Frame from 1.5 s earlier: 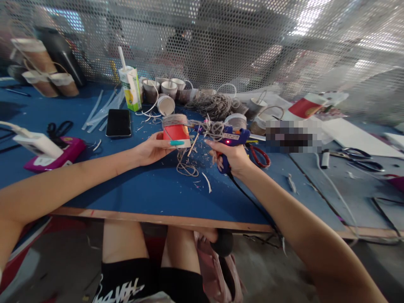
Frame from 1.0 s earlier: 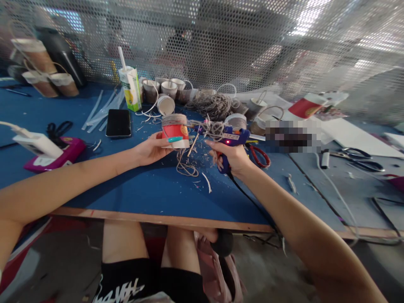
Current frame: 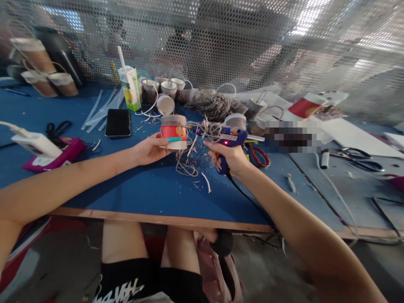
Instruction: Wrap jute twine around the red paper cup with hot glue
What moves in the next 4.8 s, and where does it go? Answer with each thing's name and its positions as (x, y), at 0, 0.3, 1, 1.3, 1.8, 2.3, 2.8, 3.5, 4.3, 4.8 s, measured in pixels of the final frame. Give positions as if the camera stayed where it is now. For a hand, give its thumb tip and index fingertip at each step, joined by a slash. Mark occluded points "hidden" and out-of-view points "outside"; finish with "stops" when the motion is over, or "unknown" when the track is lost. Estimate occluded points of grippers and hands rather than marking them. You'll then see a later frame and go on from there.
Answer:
blue hot glue gun: (227, 139) (228, 139) (225, 134) (207, 151) stops
left hand: (172, 140)/(180, 127) (171, 138)/(179, 128) (170, 135)/(170, 131) (178, 142)/(176, 131) (176, 138)/(177, 133) (176, 139)/(180, 132) (182, 150)/(180, 134) (183, 148)/(181, 132) (181, 153)/(183, 137) (179, 155)/(185, 139)
right hand: (201, 142)/(215, 153) (203, 140)/(216, 153) (203, 139)/(222, 142) (193, 167)/(209, 138) (188, 165)/(197, 163) (193, 160)/(203, 162) (189, 163)/(199, 171) (226, 123)/(226, 144) (215, 133)/(211, 156) (210, 137)/(211, 164)

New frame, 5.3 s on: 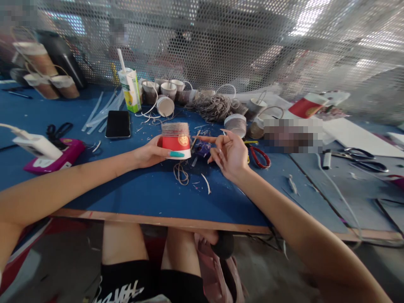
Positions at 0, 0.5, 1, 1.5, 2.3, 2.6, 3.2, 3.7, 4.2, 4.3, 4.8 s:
blue hot glue gun: (203, 149) (203, 149) (203, 149) (203, 149) (203, 149) (203, 149) (209, 153) (229, 130) (228, 139) (228, 139) (224, 140)
left hand: (174, 155)/(183, 140) (181, 158)/(185, 139) (183, 157)/(183, 139) (182, 154)/(182, 138) (177, 156)/(183, 138) (175, 155)/(184, 137) (177, 153)/(182, 137) (177, 150)/(181, 137) (179, 149)/(182, 137) stops
right hand: (225, 122)/(222, 148) (210, 146)/(204, 169) (223, 134)/(218, 161) (213, 140)/(214, 166) (212, 138)/(210, 164) (228, 124)/(226, 153) (209, 161)/(216, 146) (218, 141)/(220, 136) (201, 148)/(212, 156) (200, 148)/(213, 156) (197, 149)/(212, 157)

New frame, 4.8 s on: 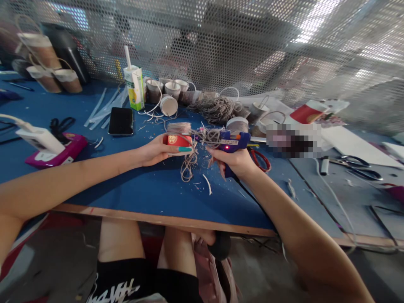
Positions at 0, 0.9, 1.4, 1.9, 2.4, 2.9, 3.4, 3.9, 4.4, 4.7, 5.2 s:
blue hot glue gun: (229, 142) (230, 142) (233, 140) (230, 140) (212, 151) stops
left hand: (184, 150)/(186, 139) (180, 149)/(184, 136) (179, 147)/(183, 135) (177, 147)/(181, 135) (179, 148)/(181, 135) (181, 157)/(180, 134) (181, 159)/(183, 134) (185, 162)/(182, 133) (184, 162)/(186, 134) (183, 160)/(187, 138) (186, 159)/(188, 138)
right hand: (200, 150)/(215, 158) (205, 152)/(216, 157) (210, 151)/(217, 153) (211, 151)/(220, 156) (203, 158)/(220, 138) (202, 169)/(201, 159) (208, 154)/(210, 151) (199, 170)/(199, 162) (212, 154)/(215, 152) (200, 165)/(203, 162) (221, 144)/(223, 144)

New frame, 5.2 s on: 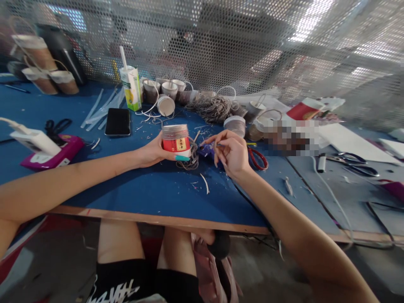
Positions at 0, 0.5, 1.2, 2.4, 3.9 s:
blue hot glue gun: (207, 149) (207, 149) (207, 149) (211, 147) (224, 140)
left hand: (182, 158)/(185, 137) (185, 161)/(179, 139) (183, 159)/(185, 139) (178, 153)/(182, 138) (182, 149)/(182, 137)
right hand: (217, 143)/(220, 143) (192, 168)/(193, 164) (195, 165)/(196, 168) (216, 152)/(216, 150) (202, 152)/(210, 155)

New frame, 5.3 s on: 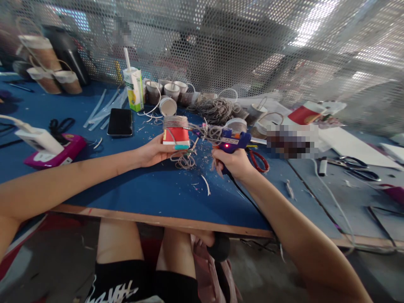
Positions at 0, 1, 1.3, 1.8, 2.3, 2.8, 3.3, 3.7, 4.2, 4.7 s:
red paper cup: (176, 134) (175, 134) (174, 134) (176, 133) (178, 139) (180, 139) (178, 137) (180, 137) (180, 140) (181, 142)
blue hot glue gun: (229, 140) (228, 139) (227, 138) (213, 150) (218, 154) stops
left hand: (180, 148)/(183, 138) (179, 147)/(183, 139) (179, 147)/(182, 139) (182, 152)/(182, 137) (184, 157)/(185, 144) (185, 154)/(184, 138) (184, 151)/(184, 137) (180, 153)/(185, 139) (182, 157)/(188, 143) (179, 159)/(190, 143)
right hand: (211, 153)/(219, 162) (211, 153)/(220, 163) (210, 150)/(218, 155) (195, 157)/(219, 135) (190, 168)/(190, 173) (218, 134)/(216, 167) (222, 138)/(216, 162) (229, 124)/(223, 153) (219, 144)/(210, 164) (240, 129)/(227, 158)

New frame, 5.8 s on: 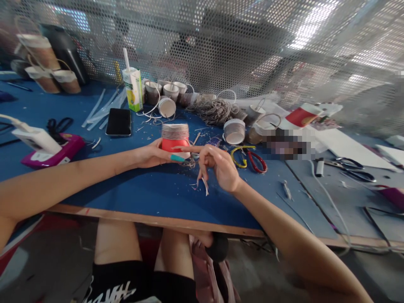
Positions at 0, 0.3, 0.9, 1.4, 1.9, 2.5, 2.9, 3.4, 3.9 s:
red paper cup: (175, 142) (175, 144) (174, 139) (178, 138) (177, 137) (177, 136) (177, 136) (175, 136) (174, 134)
blue hot glue gun: (213, 144) (213, 144) (213, 144) (213, 151) (245, 129) (228, 140) stops
left hand: (177, 159)/(187, 147) (175, 161)/(184, 147) (178, 158)/(186, 143) (179, 151)/(183, 140) (179, 147)/(183, 140) (180, 146)/(182, 140) (177, 147)/(182, 140) (179, 148)/(182, 140) (176, 146)/(179, 137)
right hand: (215, 147)/(207, 166) (222, 134)/(212, 156) (213, 143)/(204, 164) (218, 163)/(222, 150) (229, 129)/(226, 139) (200, 147)/(216, 162) (204, 150)/(216, 161) (204, 151)/(216, 162) (207, 150)/(219, 164)

